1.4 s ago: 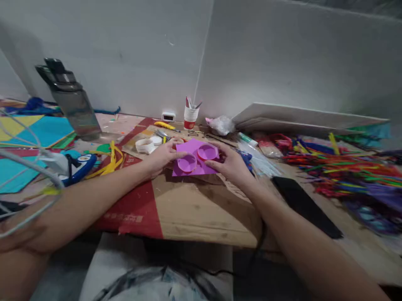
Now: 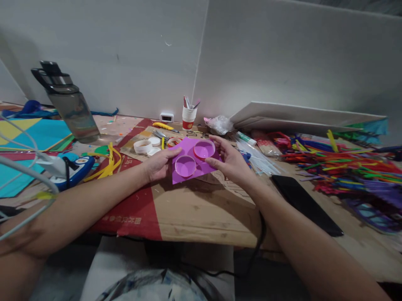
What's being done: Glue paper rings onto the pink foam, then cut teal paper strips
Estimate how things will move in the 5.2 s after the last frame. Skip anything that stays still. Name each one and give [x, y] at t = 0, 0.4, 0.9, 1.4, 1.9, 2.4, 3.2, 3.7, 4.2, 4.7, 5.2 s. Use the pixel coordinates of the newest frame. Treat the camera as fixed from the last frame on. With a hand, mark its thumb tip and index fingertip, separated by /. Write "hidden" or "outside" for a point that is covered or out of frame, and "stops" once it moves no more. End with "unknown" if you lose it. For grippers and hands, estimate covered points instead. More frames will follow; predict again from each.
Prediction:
pink foam sheet with two red paper rings: [194, 160] [188, 150] [184, 147] [186, 150] [188, 150] [188, 147] [187, 151] [189, 148] [190, 145] [188, 146] [186, 147]
blue hot glue gun: [244, 156] [244, 156] [241, 154] [248, 146] [256, 134] [238, 133] [213, 150] stops
left hand: [184, 151]/[190, 149] [175, 144]/[180, 140] [171, 141]/[178, 139] [173, 144]/[180, 142] [174, 143]/[181, 141] [176, 142]/[182, 140] [181, 149]/[187, 144] [176, 143]/[188, 140] [178, 155]/[185, 146] [184, 151]/[188, 144] [183, 152]/[187, 144]
right hand: [207, 158]/[208, 137] [243, 141]/[243, 138] [237, 158]/[246, 165] [248, 158]/[248, 154] [246, 148]/[249, 144] [229, 153]/[232, 145] [215, 165]/[212, 158] [217, 164]/[214, 160] [215, 166]/[214, 161] [217, 165]/[215, 157] [217, 166]/[215, 157]

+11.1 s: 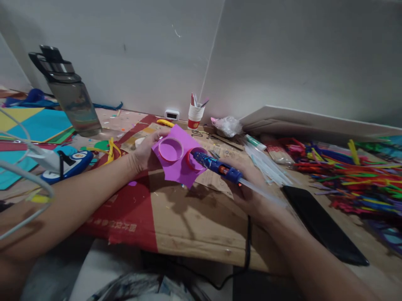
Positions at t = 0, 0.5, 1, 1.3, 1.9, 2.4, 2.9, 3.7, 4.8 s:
pink foam sheet with two red paper rings: [180, 156] [182, 163] [190, 164] [191, 163] [195, 163] [195, 165] [191, 166] [191, 174] [196, 171]
blue hot glue gun: [222, 169] [217, 171] [223, 166] [225, 165] [234, 157] [228, 162] [227, 166] [220, 171] [227, 161]
left hand: [171, 133]/[183, 139] [168, 143]/[174, 144] [181, 148]/[188, 149] [183, 148]/[191, 150] [186, 152]/[195, 150] [188, 156]/[198, 150] [169, 130]/[193, 147] [184, 159]/[196, 155] [191, 167]/[200, 154]
right hand: [225, 178]/[218, 161] [223, 183]/[215, 165] [223, 175]/[219, 159] [225, 172]/[222, 159] [229, 167]/[230, 155] [224, 172]/[223, 158] [226, 174]/[222, 160] [222, 181]/[216, 165] [225, 169]/[225, 156]

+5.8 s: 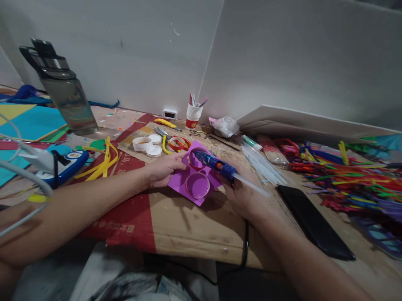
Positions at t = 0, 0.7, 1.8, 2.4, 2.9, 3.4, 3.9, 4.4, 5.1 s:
blue hot glue gun: [218, 166] [222, 163] [213, 171] [212, 168] [212, 168] [210, 168] [229, 159] [250, 150] [232, 159]
left hand: [190, 172]/[202, 156] [190, 170]/[199, 150] [182, 143]/[197, 150] [182, 146]/[194, 149] [182, 148]/[193, 150] [181, 148]/[193, 152] [181, 148]/[191, 153] [181, 148]/[188, 152] [182, 147]/[185, 152]
right hand: [221, 176]/[216, 161] [222, 171]/[220, 157] [218, 180]/[213, 165] [218, 178]/[214, 163] [216, 179]/[213, 164] [215, 179]/[209, 167] [223, 170]/[221, 162] [240, 156]/[240, 149] [242, 166]/[236, 151]

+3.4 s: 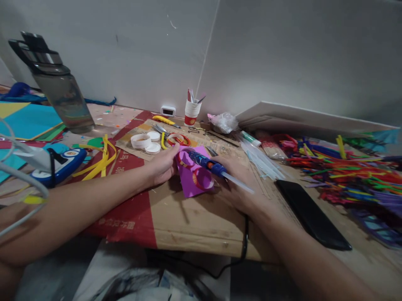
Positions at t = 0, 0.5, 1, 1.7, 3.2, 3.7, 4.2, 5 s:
pink foam sheet with two red paper rings: [195, 171] [193, 171] [191, 172] [189, 171] [187, 175] stops
blue hot glue gun: [209, 164] [228, 154] [249, 145] [231, 155] [233, 157] stops
bunch of translucent glue sticks: [262, 161] [262, 161] [262, 161] [262, 161] hidden [257, 153] [255, 150] [256, 149]
left hand: [180, 145]/[192, 148] [179, 145]/[190, 149] [180, 144]/[187, 149] [181, 144]/[184, 149] [184, 148]/[184, 148] [185, 150]/[185, 151] stops
right hand: [214, 175]/[208, 162] [222, 165]/[220, 157] [239, 151]/[239, 145] [241, 162]/[234, 147] unknown

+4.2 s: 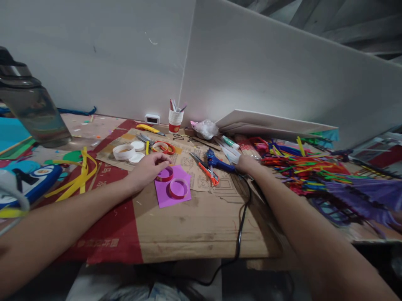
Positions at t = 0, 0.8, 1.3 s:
bunch of translucent glue sticks: [233, 155] [233, 154] [246, 146]
left hand: [171, 162]/[172, 164] [170, 163]/[174, 164] [190, 213]/[196, 217]
right hand: [235, 167]/[239, 163] [245, 157]/[243, 158] [249, 154]/[248, 157]

